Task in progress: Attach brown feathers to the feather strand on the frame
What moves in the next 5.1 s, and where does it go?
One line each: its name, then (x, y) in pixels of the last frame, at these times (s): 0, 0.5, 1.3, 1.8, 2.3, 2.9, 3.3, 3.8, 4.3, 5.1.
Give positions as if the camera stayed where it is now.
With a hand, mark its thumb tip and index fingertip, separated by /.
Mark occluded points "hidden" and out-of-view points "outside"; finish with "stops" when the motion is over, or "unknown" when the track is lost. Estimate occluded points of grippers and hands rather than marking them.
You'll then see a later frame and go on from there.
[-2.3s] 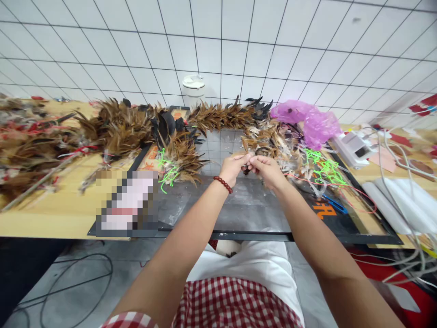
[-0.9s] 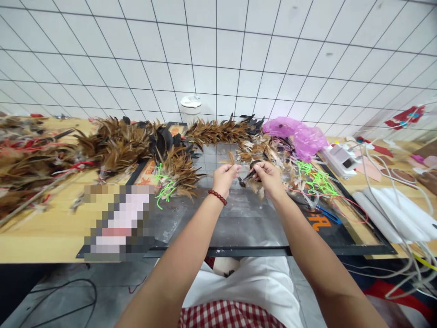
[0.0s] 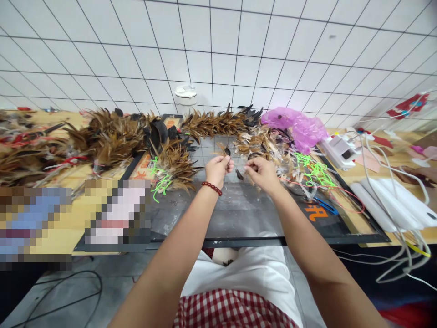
small bunch of brown and black feathers: (227, 152) (231, 153) (241, 159) (244, 163) (249, 164) (228, 152) (238, 157) (227, 151) (233, 152) (248, 163)
left hand: (233, 155)/(231, 160) (234, 158)/(232, 163) (241, 164)/(240, 166) (245, 166)/(245, 168) (250, 169)/(250, 173) (234, 157)/(235, 160) (245, 163)/(244, 166) (235, 157)/(235, 159) (240, 159)/(239, 162) (248, 170)/(246, 174)
right hand: (245, 168)/(245, 167) (247, 172)/(245, 173) (245, 162)/(245, 160) (249, 163)/(245, 160) (246, 164)/(253, 168) (243, 184)/(247, 185) (248, 162)/(250, 164) (249, 170)/(249, 168) (250, 159)/(251, 162) (255, 156)/(256, 159)

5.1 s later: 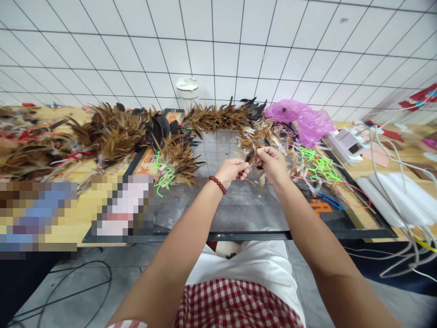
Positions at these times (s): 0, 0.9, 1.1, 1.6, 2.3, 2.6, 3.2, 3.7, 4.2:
small bunch of brown and black feathers: (251, 158) (244, 146) (250, 156) (249, 154) (238, 147) (248, 152) (237, 147) (225, 145) (228, 144)
left hand: (251, 164)/(249, 168) (244, 153)/(243, 159) (253, 164)/(250, 168) (251, 161)/(251, 166) (242, 154)/(243, 158) (249, 159)/(249, 162) (245, 154)/(245, 158) (233, 151)/(235, 152) (236, 150)/(237, 153)
right hand: (258, 150)/(259, 153) (254, 154)/(253, 153) (252, 155)/(249, 161) (253, 153)/(254, 159) (250, 156)/(252, 159) (251, 154)/(253, 155) (251, 158)/(253, 160) (261, 158)/(258, 156) (252, 157)/(252, 159)

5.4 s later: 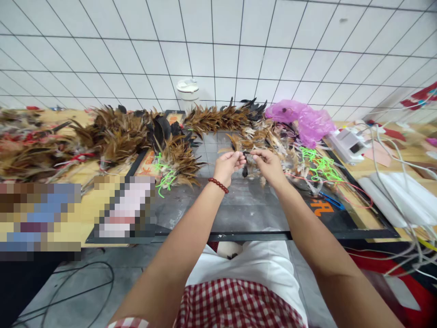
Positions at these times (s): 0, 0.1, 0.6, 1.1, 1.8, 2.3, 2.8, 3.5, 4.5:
small bunch of brown and black feathers: (235, 145) (228, 142) (231, 144) (241, 147) (232, 145) (237, 145) (250, 149) (231, 143) (236, 147)
curved dark feather: (245, 168) (245, 167) (245, 159) (250, 150) hidden hidden hidden hidden hidden
left hand: (243, 151)/(243, 156) (237, 148)/(237, 153) (238, 151)/(238, 155) (246, 153)/(246, 158) (238, 151)/(238, 155) (242, 151)/(242, 156) (253, 160)/(252, 165) (236, 151)/(238, 155) (243, 154)/(243, 158)
right hand: (252, 157)/(249, 155) (253, 164)/(245, 162) (251, 165)/(248, 166) (251, 154)/(253, 156) (242, 180)/(251, 178) (251, 156)/(254, 159) (252, 156)/(255, 157) (261, 157)/(260, 157) (261, 148)/(261, 150)

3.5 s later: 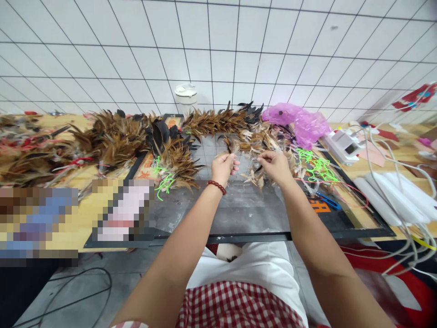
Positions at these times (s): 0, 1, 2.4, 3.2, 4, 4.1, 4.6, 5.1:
small bunch of brown and black feathers: (229, 146) (234, 149) (236, 152) (234, 149) (237, 150) (245, 152) (257, 152) (244, 144)
left hand: (234, 153)/(236, 158) (241, 156)/(241, 161) (242, 159)/(240, 164) (238, 158)/(240, 163) (247, 157)/(245, 162) (252, 160)/(248, 167) (257, 168)/(255, 171) (247, 156)/(247, 162)
right hand: (259, 159)/(258, 159) (259, 151)/(259, 153) (249, 170)/(243, 167) (246, 167)/(245, 168) (254, 156)/(253, 154) (250, 161)/(249, 163) (253, 162)/(252, 164) (249, 162)/(246, 157)

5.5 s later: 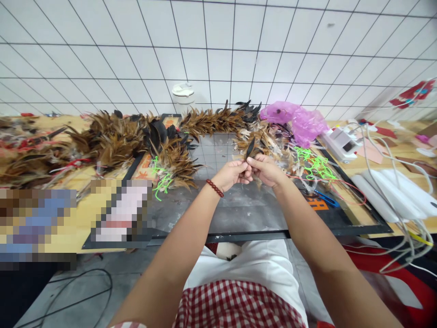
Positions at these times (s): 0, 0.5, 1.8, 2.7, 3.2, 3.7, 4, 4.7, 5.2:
small bunch of brown and black feathers: (249, 149) (253, 148) (255, 153) (257, 151) (244, 149) (235, 150) (248, 153) (237, 151) (237, 152)
left hand: (251, 163)/(250, 170) (246, 160)/(252, 164) (249, 163)/(249, 165) (251, 167)/(251, 170) (246, 159)/(247, 162) (242, 157)/(242, 159) (251, 168)/(253, 170) (241, 158)/(244, 159) (241, 158)/(244, 160)
right hand: (248, 159)/(252, 167) (249, 158)/(251, 162) (245, 160)/(248, 160) (249, 158)/(251, 164) (244, 163)/(246, 157) (243, 162)/(244, 153) (249, 160)/(253, 169) (241, 166)/(245, 144) (241, 165)/(246, 144)

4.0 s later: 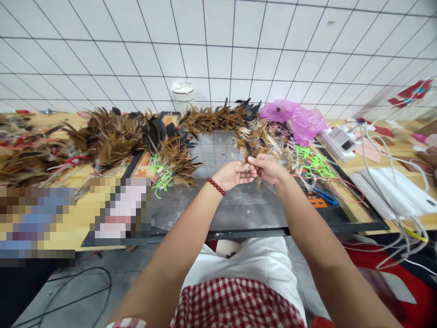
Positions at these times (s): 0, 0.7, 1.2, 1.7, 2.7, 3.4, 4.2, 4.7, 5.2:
small bunch of brown and black feathers: (248, 150) (237, 149) (237, 149) (246, 149) (250, 147) (247, 151) (246, 152) (251, 148) (231, 143)
left hand: (251, 165)/(253, 168) (241, 156)/(243, 157) (240, 155)/(244, 158) (251, 162)/(254, 167) (251, 161)/(251, 169) (254, 163)/(251, 173) (248, 158)/(247, 163) (250, 162)/(254, 167) (237, 150)/(237, 152)
right hand: (249, 158)/(252, 167) (241, 164)/(245, 142) (240, 163)/(245, 142) (246, 157)/(255, 164) (251, 152)/(257, 158) (249, 156)/(258, 162) (248, 154)/(250, 160) (249, 155)/(254, 162) (250, 155)/(251, 154)

